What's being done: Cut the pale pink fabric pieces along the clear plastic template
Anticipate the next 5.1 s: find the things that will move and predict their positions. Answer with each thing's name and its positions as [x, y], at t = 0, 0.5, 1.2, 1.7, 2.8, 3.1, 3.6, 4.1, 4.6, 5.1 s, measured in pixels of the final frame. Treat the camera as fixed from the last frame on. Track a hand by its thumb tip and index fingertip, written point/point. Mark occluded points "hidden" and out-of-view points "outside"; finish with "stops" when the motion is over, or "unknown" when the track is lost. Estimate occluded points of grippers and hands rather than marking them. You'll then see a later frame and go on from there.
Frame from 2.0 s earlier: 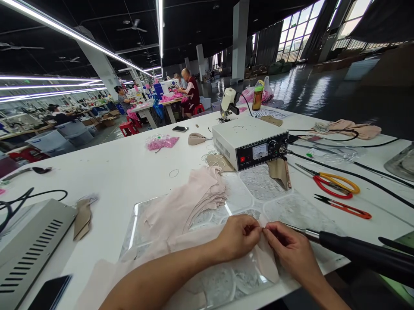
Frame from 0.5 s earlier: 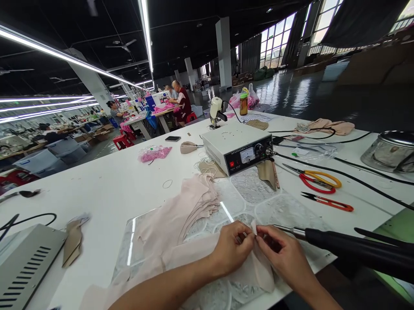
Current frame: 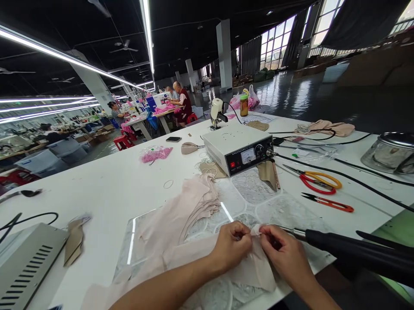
black-handled heat tool with metal tip: [349, 249] [349, 249] [349, 249] [349, 249] [349, 243] [353, 247] [331, 236] [329, 235] [329, 237] [323, 237]
left hand: [247, 241]/[248, 242] [252, 238]/[260, 239] [253, 258]/[260, 247] [255, 252]/[265, 242] [256, 256]/[267, 234] [256, 256]/[267, 237] [257, 255]/[266, 238] [257, 255]/[266, 237] [255, 257]/[261, 243] [254, 257]/[262, 243]
right hand: [263, 234]/[261, 238] [270, 230]/[265, 215] [278, 235]/[264, 224] [278, 236]/[267, 222] [339, 229]/[351, 215] [356, 227]/[356, 218] [324, 225]/[325, 214] [320, 222]/[322, 217] [319, 223]/[319, 218] [309, 225]/[312, 221]

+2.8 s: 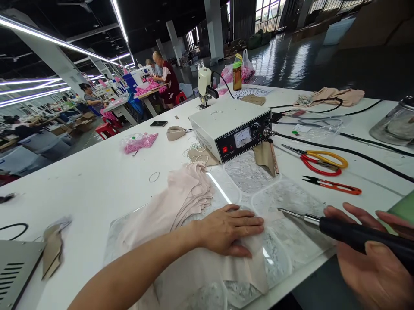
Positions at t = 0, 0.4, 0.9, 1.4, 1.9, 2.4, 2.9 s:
black-handled heat tool with metal tip: [359, 238] [364, 243] [342, 235] [341, 234] [341, 237] [334, 238] [343, 244]
left hand: [252, 259]/[264, 231] [252, 258]/[263, 234] [252, 258]/[263, 235] [252, 258]/[263, 234] [250, 259]/[257, 241] [250, 259]/[258, 241] [248, 257]/[257, 246]
right hand: [357, 229]/[373, 211] [382, 228]/[382, 217] [340, 228]/[342, 215] [336, 226]/[339, 219] [334, 228]/[335, 221] [323, 232]/[326, 226] [337, 238]/[336, 228]

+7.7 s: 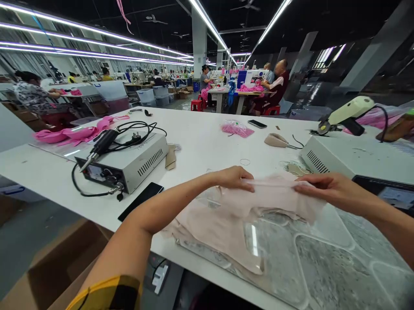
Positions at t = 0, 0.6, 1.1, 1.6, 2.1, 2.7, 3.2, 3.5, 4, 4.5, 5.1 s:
pale pink fabric piece: [272, 195] [215, 231] [216, 237] stops
pale pink fabric piece: [267, 191] [267, 191] [267, 191] [273, 188] [281, 181] [324, 241] [372, 270] [388, 276] [385, 282] [390, 289] [410, 304]
left hand: [254, 190]/[247, 190] [185, 221]/[196, 224] [231, 191]/[233, 185] [248, 180]/[249, 183] [257, 173]/[260, 177] [268, 230]/[266, 233] [338, 282]/[339, 273] [337, 287]/[331, 280] [316, 235]/[314, 237] [336, 281]/[357, 290] [351, 293]/[369, 293]

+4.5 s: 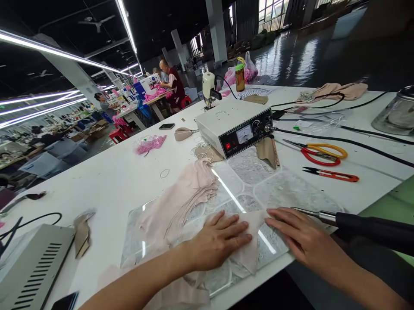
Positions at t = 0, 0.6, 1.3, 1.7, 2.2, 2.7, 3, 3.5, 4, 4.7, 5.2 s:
left hand: [236, 247]/[249, 238] [246, 246]/[256, 231] [254, 218]/[255, 221] [252, 217]/[254, 222] [251, 222]/[255, 222] [247, 223]/[251, 227] [247, 222]/[251, 227] [246, 223]/[250, 227] [254, 233]/[258, 232] [249, 238]/[260, 232] [249, 236]/[259, 232]
right hand: [286, 230]/[266, 221] [285, 231]/[264, 221] [272, 228]/[266, 232] [255, 221]/[260, 230] [254, 220]/[257, 228] [254, 222]/[257, 228] [254, 222]/[258, 229] [259, 220]/[259, 221] [267, 207]/[264, 199] [285, 226]/[270, 217] [285, 223]/[272, 213]

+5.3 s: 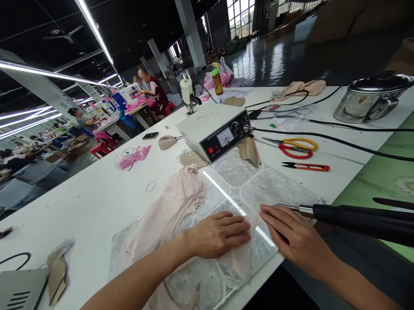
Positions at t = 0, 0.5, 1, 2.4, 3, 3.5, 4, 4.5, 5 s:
pale pink fabric piece: [232, 250] [227, 249] [228, 248] [225, 246] [222, 245] [221, 247] stops
black-handled heat tool with metal tip: [356, 220] [356, 220] [356, 220] [356, 220] [356, 220] [340, 222] [323, 226] [313, 223] [308, 222]

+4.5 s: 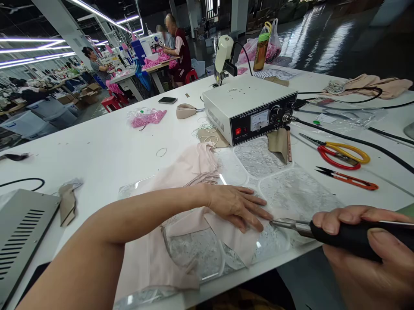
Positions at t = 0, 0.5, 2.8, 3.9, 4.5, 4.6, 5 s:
pale pink fabric piece: [226, 229] [226, 228] [234, 228] [155, 205] [137, 272] stops
black-handled heat tool with metal tip: [354, 238] [353, 236] [413, 250] hidden hidden hidden hidden
left hand: [245, 234]/[258, 233] [245, 234]/[259, 234] [236, 212]/[235, 216] [102, 240]/[107, 236] [101, 296]/[111, 277] [121, 244]/[128, 236] [173, 181]/[169, 172]
right hand: [357, 231]/[367, 223] [347, 229]/[362, 224] [286, 232]/[277, 203] unknown

